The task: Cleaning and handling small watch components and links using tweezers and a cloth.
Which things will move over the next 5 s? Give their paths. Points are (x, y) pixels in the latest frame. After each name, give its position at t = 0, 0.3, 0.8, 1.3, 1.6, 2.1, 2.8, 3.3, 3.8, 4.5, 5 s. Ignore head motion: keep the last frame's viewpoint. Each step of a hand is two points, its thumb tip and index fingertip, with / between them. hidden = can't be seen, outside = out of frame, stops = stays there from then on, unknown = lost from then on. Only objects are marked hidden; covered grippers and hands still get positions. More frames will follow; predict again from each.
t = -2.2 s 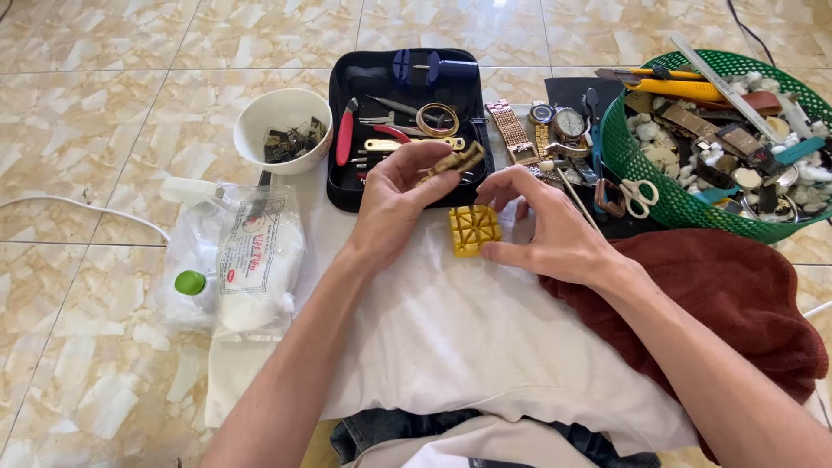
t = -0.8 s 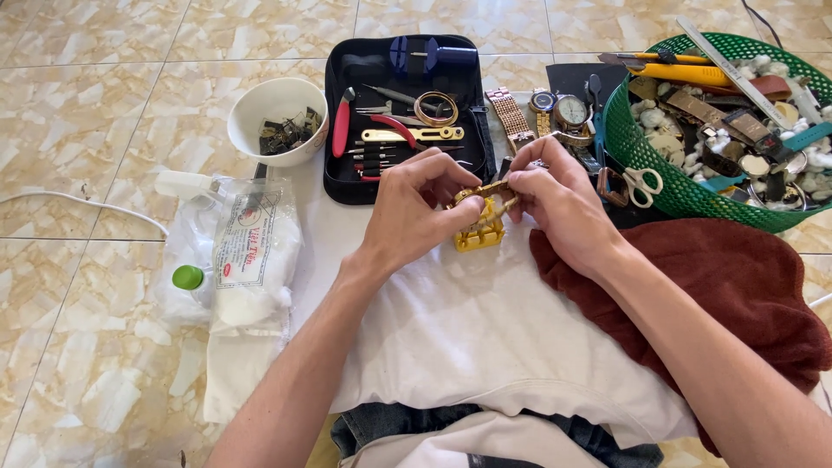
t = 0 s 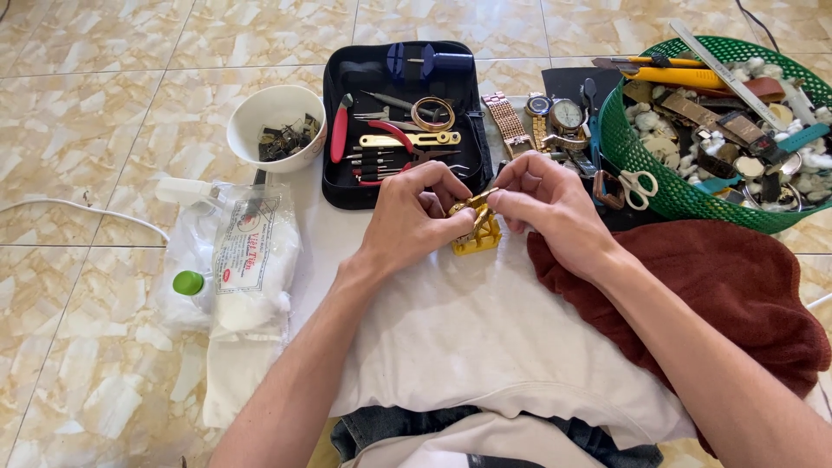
gold metal-band wristwatch: (476, 205) (479, 198) (484, 193) (503, 191) (488, 188) (473, 192) (474, 190) (471, 181) (459, 184) (462, 191) (483, 207)
left hand: (474, 218)/(470, 197) (472, 209)/(469, 185) (472, 203)/(462, 185) (472, 204)/(474, 153) (483, 204)/(492, 157) (471, 209)/(465, 193) (479, 210)/(469, 192) (485, 197)/(469, 166) (465, 185)/(459, 159) (469, 188)/(462, 166) (476, 201)/(481, 188)
right hand: (496, 203)/(496, 183) (510, 210)/(510, 175) (516, 195)/(510, 159) (521, 205)/(525, 162) (507, 210)/(511, 170) (491, 206)/(498, 196) (496, 202)/(504, 198) (490, 199)/(503, 172) (478, 249)/(487, 164) (484, 216)/(487, 172) (511, 181)/(507, 176)

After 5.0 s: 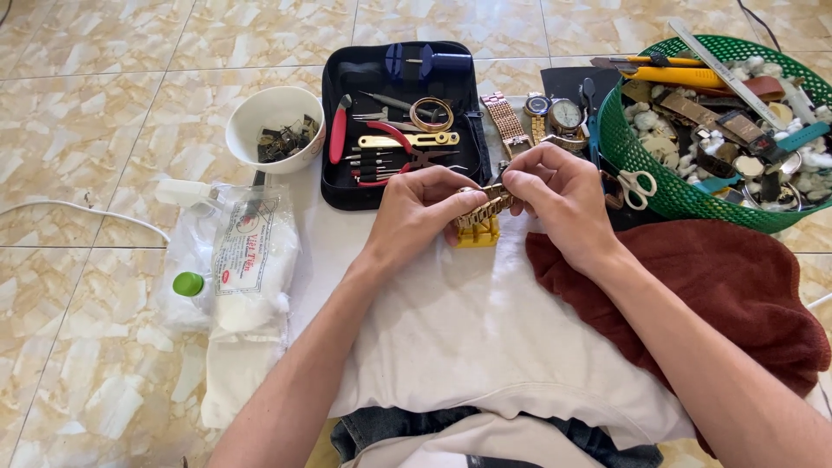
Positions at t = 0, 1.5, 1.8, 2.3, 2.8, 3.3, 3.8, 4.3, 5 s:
gold metal-band wristwatch: (482, 205) (401, 158) (420, 177) (428, 184) (430, 183) (441, 186) (423, 164) (472, 184) (469, 191)
thin metal pin tool: hidden hidden hidden hidden (428, 156) (431, 155) (427, 152) (481, 157) (499, 166)
left hand: (475, 199)/(481, 187) (405, 147)/(411, 128) (431, 172)/(426, 159) (439, 183)/(445, 173) (435, 183)/(433, 172) (446, 187)/(433, 176) (432, 157)/(421, 147) (465, 185)/(478, 164) (453, 192)/(485, 162)
right hand: (510, 180)/(506, 174) (495, 193)/(487, 186) (495, 199)/(488, 194) (494, 200)/(491, 196) (495, 203)/(488, 197) (495, 201)/(489, 197) (496, 199)/(490, 193) (509, 172)/(506, 158) (503, 180)/(500, 151)

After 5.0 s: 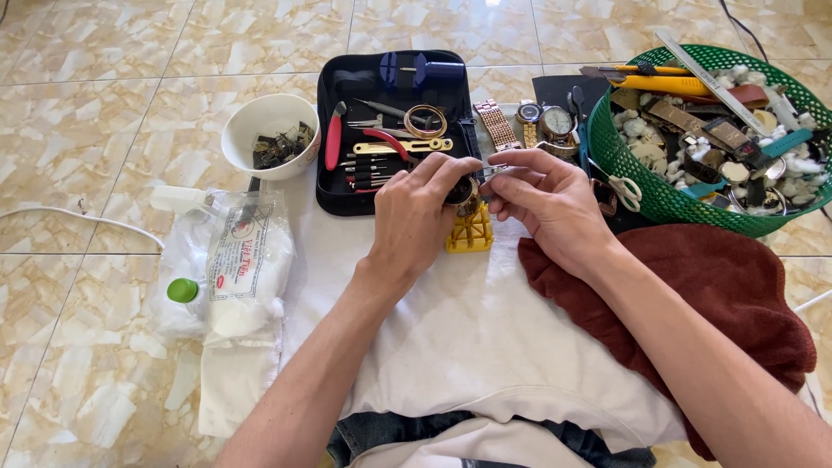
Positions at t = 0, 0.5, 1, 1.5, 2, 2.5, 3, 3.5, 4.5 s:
gold metal-band wristwatch: (463, 194) (461, 193) (426, 188) (426, 199) (435, 211) (429, 219) stops
metal tweezers: (389, 131) (389, 131) (389, 131) (389, 131) (389, 131) (396, 131) (402, 131) (408, 130) (529, 141)
thin metal pin tool: (491, 169) (489, 173) (437, 163) (424, 159) (424, 159) hidden hidden hidden hidden
left hand: (446, 195)/(478, 165) (444, 196)/(475, 171) (420, 187)/(445, 165) (435, 207)/(439, 194) (442, 234)/(467, 179) (394, 128)/(393, 124) (403, 141)/(401, 134) (403, 137)/(408, 136) (514, 155)/(515, 145)
right hand: (496, 183)/(493, 155) (495, 183)/(493, 165) (496, 190)/(489, 185) (496, 188)/(489, 192) (497, 193)/(494, 190) (498, 191)/(487, 189) (496, 193)/(489, 193) (497, 195)/(488, 196) (526, 151)/(512, 144)

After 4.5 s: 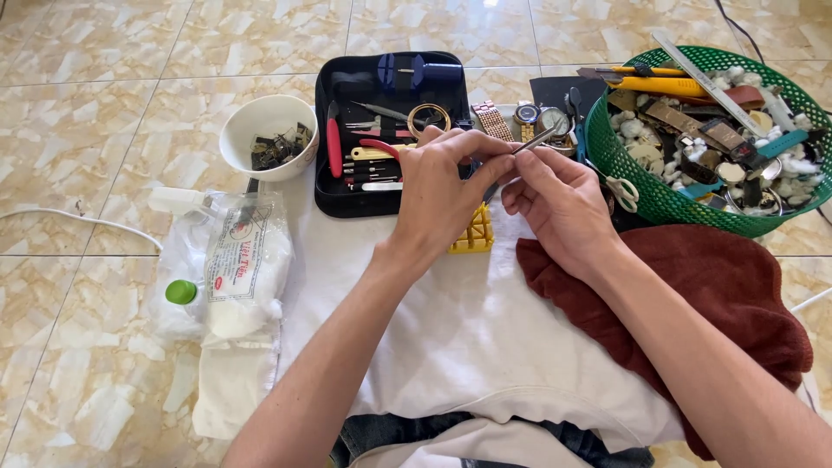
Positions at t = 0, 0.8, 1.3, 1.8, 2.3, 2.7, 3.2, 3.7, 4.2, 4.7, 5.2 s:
gold metal-band wristwatch: (428, 223) (428, 223) (437, 201) (451, 184) (447, 199) (451, 192) (459, 183) (465, 190) stops
metal tweezers: (526, 146) (511, 186) (503, 181) (499, 190) (506, 184) (498, 193) (504, 184) (510, 188) (505, 189) (505, 188) (497, 185)
left hand: (512, 160)/(513, 150) (429, 180)/(438, 179) (443, 199)/(446, 178) (456, 177)/(457, 186) (446, 197)/(461, 180) (457, 194)/(460, 170) (453, 189)/(458, 171) (470, 192)/(474, 180) (463, 186)/(469, 177) (458, 181)/(468, 172) (472, 191)/(477, 178)
right hand: (524, 156)/(510, 149) (506, 192)/(493, 186) (507, 193)/(494, 181) (491, 188)/(480, 178) (502, 187)/(490, 175) (499, 194)/(483, 184) (500, 183)/(488, 173) (501, 182)/(489, 171) (498, 186)/(484, 180) (503, 187)/(488, 176) (502, 188)/(491, 178)

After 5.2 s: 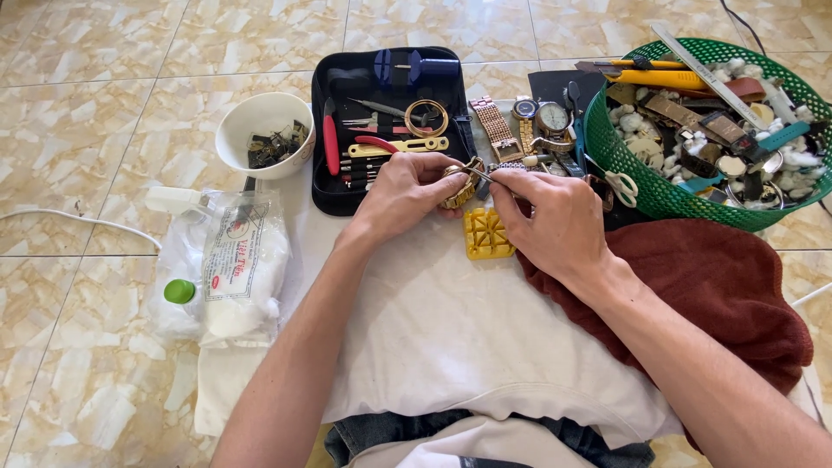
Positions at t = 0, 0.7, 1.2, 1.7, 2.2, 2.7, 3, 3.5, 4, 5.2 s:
gold metal-band wristwatch: (460, 186) (461, 186) (463, 188) (462, 187) (461, 187) (462, 185) (462, 187) (455, 182) (419, 171) (417, 189)
metal tweezers: (494, 181) (491, 180) (489, 180) (493, 178) (495, 176) (512, 178) (509, 183) (522, 173) (486, 205) (472, 202)
left hand: (469, 187)/(474, 173) (466, 187)/(471, 172) (463, 182)/(470, 167) (460, 181)/(469, 170) (465, 185)/(470, 171) (467, 182)/(471, 171) (468, 183)/(471, 170) (452, 171)/(459, 162) (415, 156)/(429, 144) (428, 147)/(437, 132)
right hand: (499, 184)/(488, 174) (500, 185)/(487, 177) (503, 187)/(485, 184) (510, 186)/(492, 181) (511, 184)/(493, 174) (516, 179)/(498, 166) (510, 185)/(496, 171) (519, 174)/(508, 164) (488, 208)/(479, 206) (462, 209)/(451, 195)

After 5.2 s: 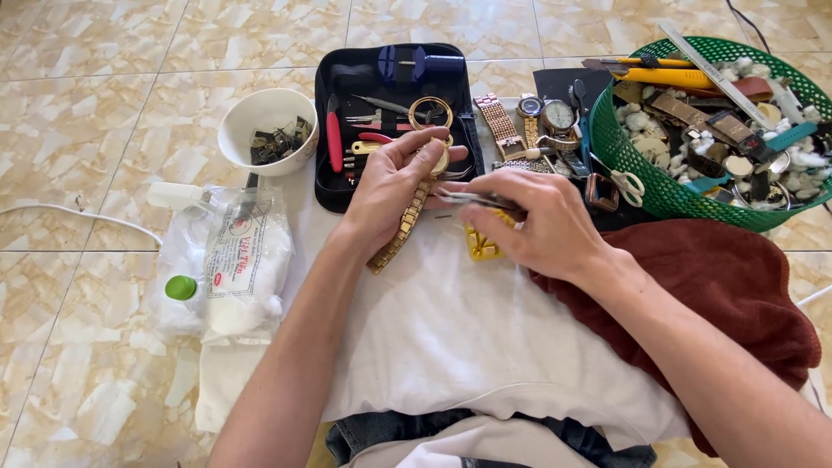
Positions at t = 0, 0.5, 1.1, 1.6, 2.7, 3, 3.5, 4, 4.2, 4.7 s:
gold metal-band wristwatch: (422, 186) (440, 193) (425, 178) (428, 166) (455, 175) (464, 176) (454, 188) (465, 184) (468, 176) (465, 171)
metal tweezers: (478, 199) (496, 189) (492, 197) (492, 193) (509, 163) (524, 155) (492, 184) (493, 191) (501, 186) (501, 180)
left hand: (434, 143)/(443, 129) (442, 194)/(460, 134) (444, 147)/(447, 130) (412, 128)/(413, 128) (452, 169)/(448, 148) (458, 176)/(461, 170) (450, 185)/(458, 177) (459, 183)/(466, 166) (459, 180)/(471, 159) (458, 173)/(463, 159)
right hand: (469, 206)/(457, 192) (493, 190)/(485, 186) (489, 197)/(482, 200) (491, 194)/(483, 199) (503, 177)/(500, 162) (511, 167)/(506, 159) (490, 190)/(478, 176) (492, 199)/(481, 188) (495, 192)/(490, 182) (499, 184)/(494, 177)

